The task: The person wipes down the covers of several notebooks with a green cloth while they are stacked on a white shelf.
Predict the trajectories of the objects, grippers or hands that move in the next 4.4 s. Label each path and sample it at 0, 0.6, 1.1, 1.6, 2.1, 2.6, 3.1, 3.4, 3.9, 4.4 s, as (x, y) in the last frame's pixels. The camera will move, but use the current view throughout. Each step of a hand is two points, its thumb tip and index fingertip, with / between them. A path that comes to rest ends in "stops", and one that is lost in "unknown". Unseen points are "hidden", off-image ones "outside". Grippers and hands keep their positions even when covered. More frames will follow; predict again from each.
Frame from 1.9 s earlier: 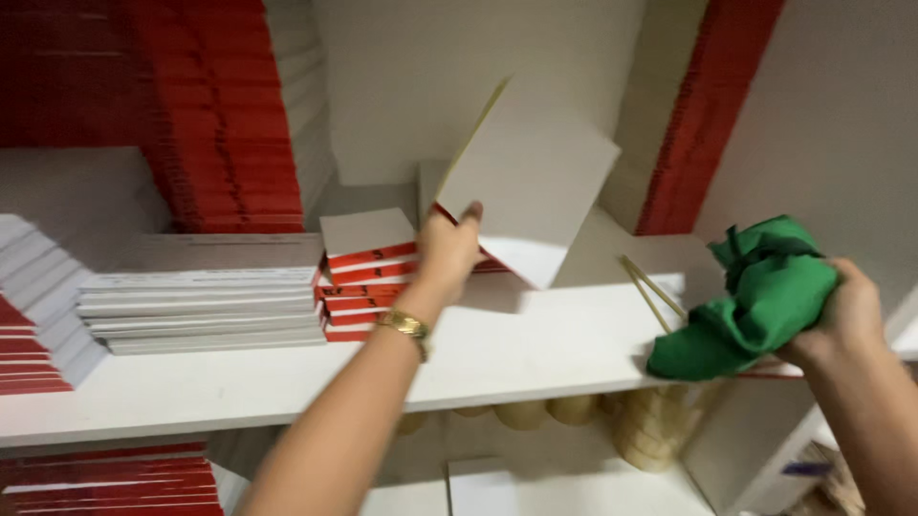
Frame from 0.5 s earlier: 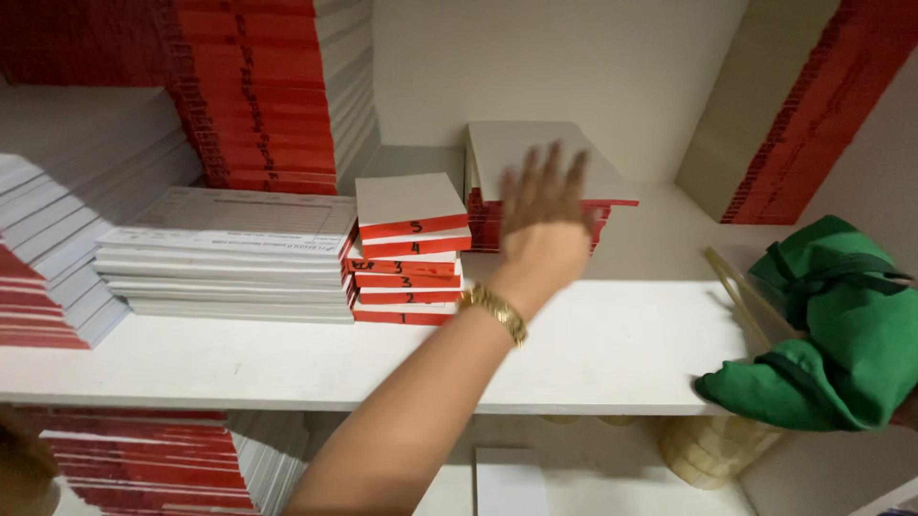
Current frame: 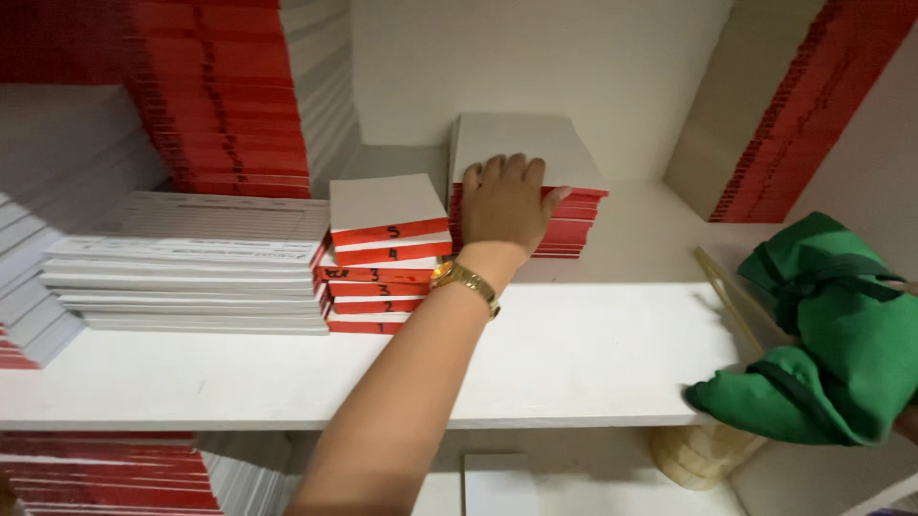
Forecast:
green cloth: hidden (834, 338) outside outside (676, 354) (716, 357) (722, 345) (588, 366) (851, 485) outside
red-spined notebook with white and yellow sides: (760, 304) (760, 304) (833, 336) (687, 307) (570, 301) (581, 314) (586, 310) (610, 313) (629, 308) (622, 317)
left hand: (564, 195)/(540, 174) (580, 202)/(540, 163) (911, 477)/outside (625, 322)/(631, 311) (510, 310)/(501, 289) (495, 324)/(493, 303) (494, 323)/(493, 303) (492, 317)/(497, 298) (542, 326)/(553, 309) (494, 344)/(537, 361)

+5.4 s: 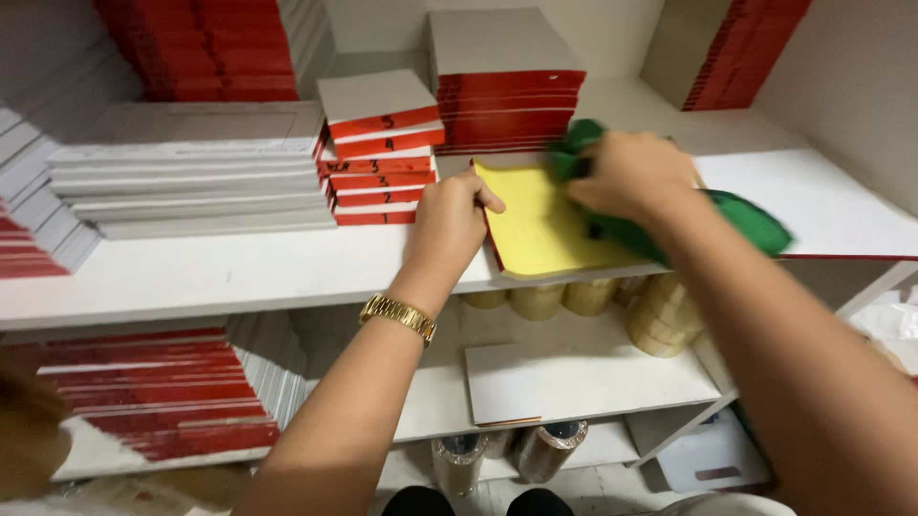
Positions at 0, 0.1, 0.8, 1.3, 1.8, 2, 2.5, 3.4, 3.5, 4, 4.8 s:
green cloth: (645, 208) (688, 204) (752, 235) (756, 231) (672, 194) (745, 231) (883, 173) (782, 198) (787, 204) stops
red-spined notebook with white and yellow sides: (574, 218) (573, 214) (581, 206) (577, 209) (575, 213) (578, 213) (644, 174) (499, 42) (503, 43) (501, 28) (502, 28)
left hand: (477, 215)/(502, 224) (480, 214)/(504, 222) (486, 215)/(513, 217) (479, 217)/(504, 221) (482, 221)/(507, 224) (481, 213)/(501, 216) (542, 176)/(586, 149) (581, 129)/(572, 73) (558, 100)/(556, 45) (525, 60)/(544, 55) (507, 74)/(551, 63)
right hand: (571, 194)/(593, 181) (609, 190)/(641, 180) (635, 230)/(658, 221) (659, 212)/(684, 206) (591, 184)/(616, 176) (648, 221)/(662, 213) outside (839, 155)/(832, 167) (842, 155)/(831, 170) (838, 161)/(825, 174) (839, 162)/(819, 178)

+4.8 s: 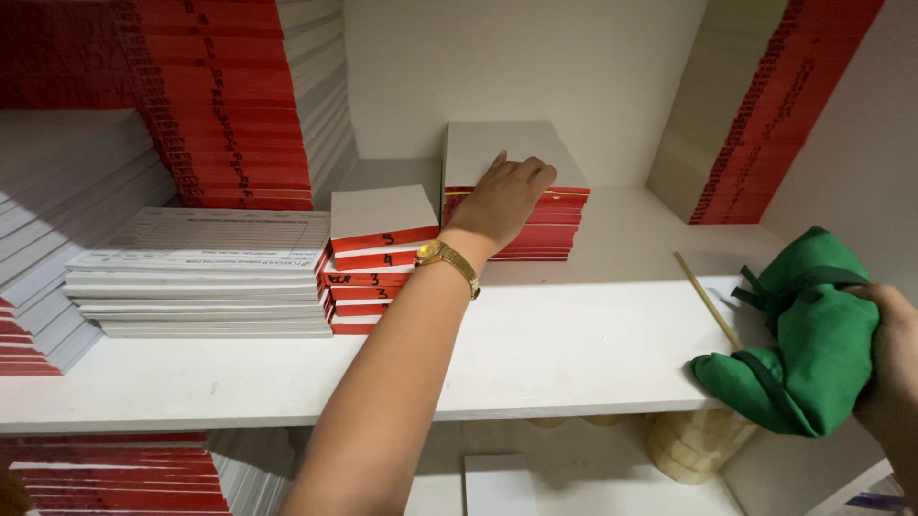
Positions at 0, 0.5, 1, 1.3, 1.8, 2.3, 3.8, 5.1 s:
green cloth: (803, 337) outside outside outside (837, 408) (598, 341) (629, 357) (604, 341)
red-spined notebook with white cover: (732, 301) (732, 301) (732, 301) (801, 324) (600, 324) (589, 325) (569, 329) (568, 331)
left hand: (512, 196)/(554, 188) (766, 401)/(778, 340) (782, 416)/(810, 409) (901, 437)/(875, 413) (563, 288)/(529, 294) (494, 314)/(499, 294) (481, 313)/(484, 283) (483, 313)/(482, 286)
right hand: (855, 298)/(836, 310) outside outside outside (806, 360)/(793, 328) (528, 358)/(537, 321) (574, 350)/(580, 325) (546, 335)/(551, 307)

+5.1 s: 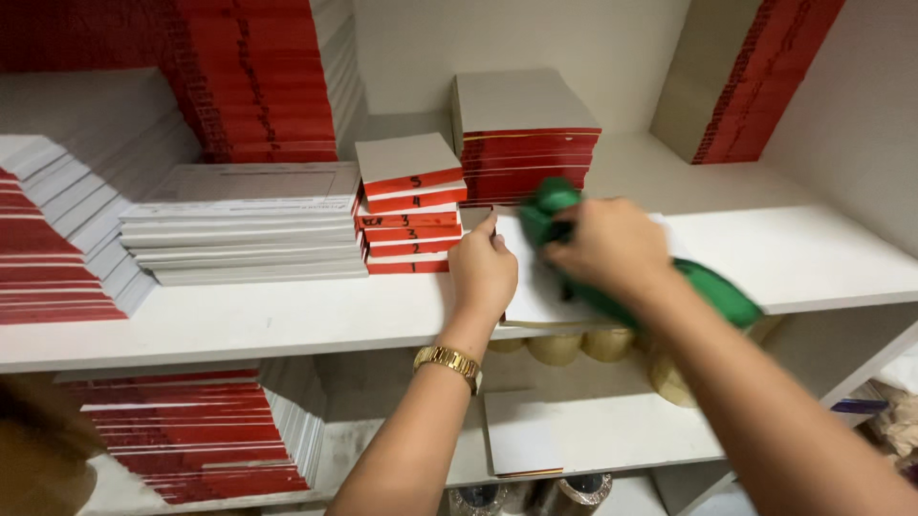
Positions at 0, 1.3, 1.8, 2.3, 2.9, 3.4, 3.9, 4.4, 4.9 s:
green cloth: (610, 261) (745, 226) (707, 262) (688, 251) (689, 265) (633, 277) (599, 291) (855, 300) (865, 287)
red-spined notebook with white cover: (574, 268) (598, 250) (582, 252) (575, 250) (567, 254) (564, 258) (612, 260) (598, 245) (577, 71)
left hand: (498, 246)/(495, 223) (472, 296)/(511, 292) (481, 288)/(506, 296) (479, 289)/(509, 291) (482, 289)/(467, 207) (486, 288)/(486, 227) (484, 286)/(495, 233) (512, 266)/(560, 254) (521, 95)/(492, 94)
right hand: (558, 259)/(561, 236) (678, 225)/(690, 194) (643, 250)/(651, 236) (615, 247)/(619, 228) (616, 258)/(628, 243) (554, 284)/(570, 269) (506, 293)/(533, 281) (777, 267)/(794, 255) (784, 261)/(782, 247)

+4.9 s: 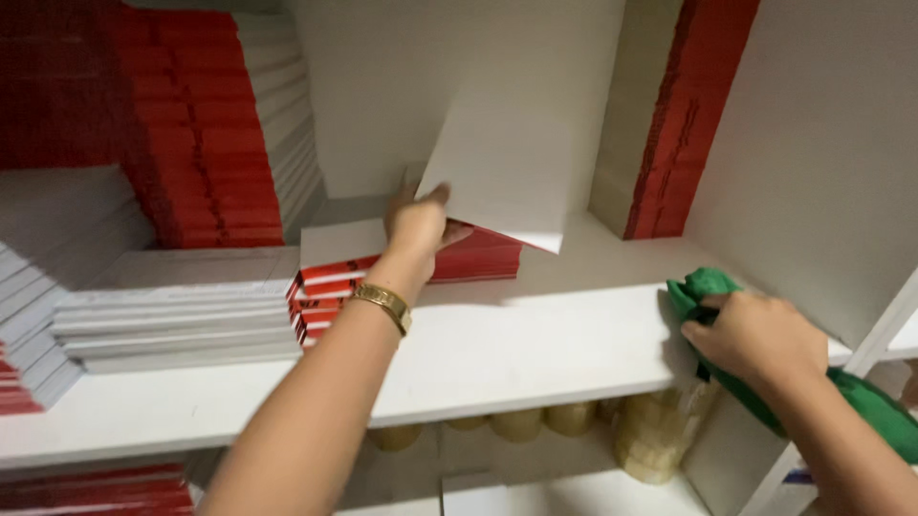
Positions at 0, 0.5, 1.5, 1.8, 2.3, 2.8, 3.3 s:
green cloth: (767, 358) (755, 343) (688, 302) (687, 299) (714, 310) (606, 360) outside
red-spined notebook with white cover: (499, 169) (463, 196) (457, 182) stops
left hand: (447, 191)/(427, 188) (485, 250)/(445, 247) (479, 220)/(491, 209) (541, 231)/(545, 207) (518, 243)/(535, 210) (548, 294)/(540, 253) outside
right hand: (694, 335)/(696, 320) (696, 333)/(699, 325) (659, 307)/(674, 307) (658, 303)/(667, 301) (640, 301)/(658, 293) (550, 372)/(551, 357) (809, 468)/(774, 426)

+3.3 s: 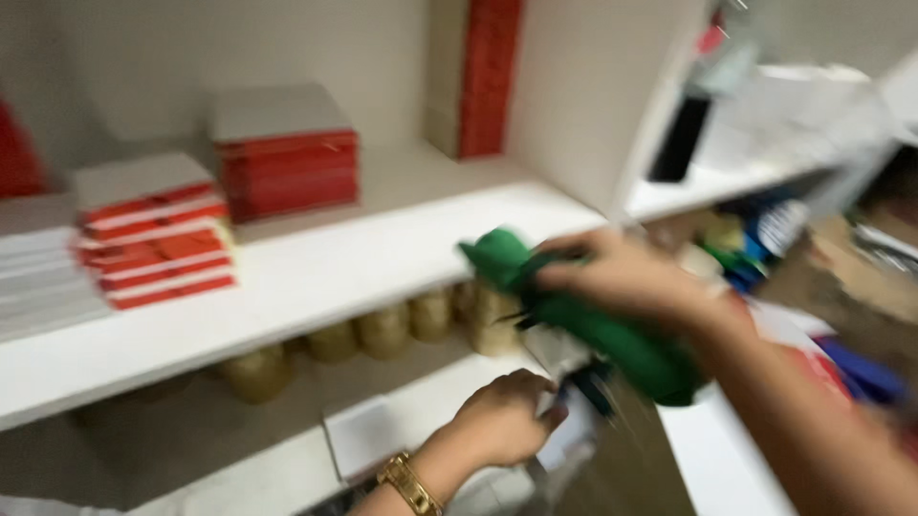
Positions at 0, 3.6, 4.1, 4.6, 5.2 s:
green cloth: (595, 318) (577, 182) (545, 180) (508, 179) (458, 241)
red-spined notebook with white cover: hidden (453, 175) (512, 162) (392, 216) (359, 257)
left hand: (566, 414)/(554, 396) (445, 211)/(463, 192) (513, 188)/(536, 179) (290, 281)/(316, 220) (268, 266)/(262, 248)
right hand: (551, 284)/(537, 268) (627, 117)/(620, 121) unknown

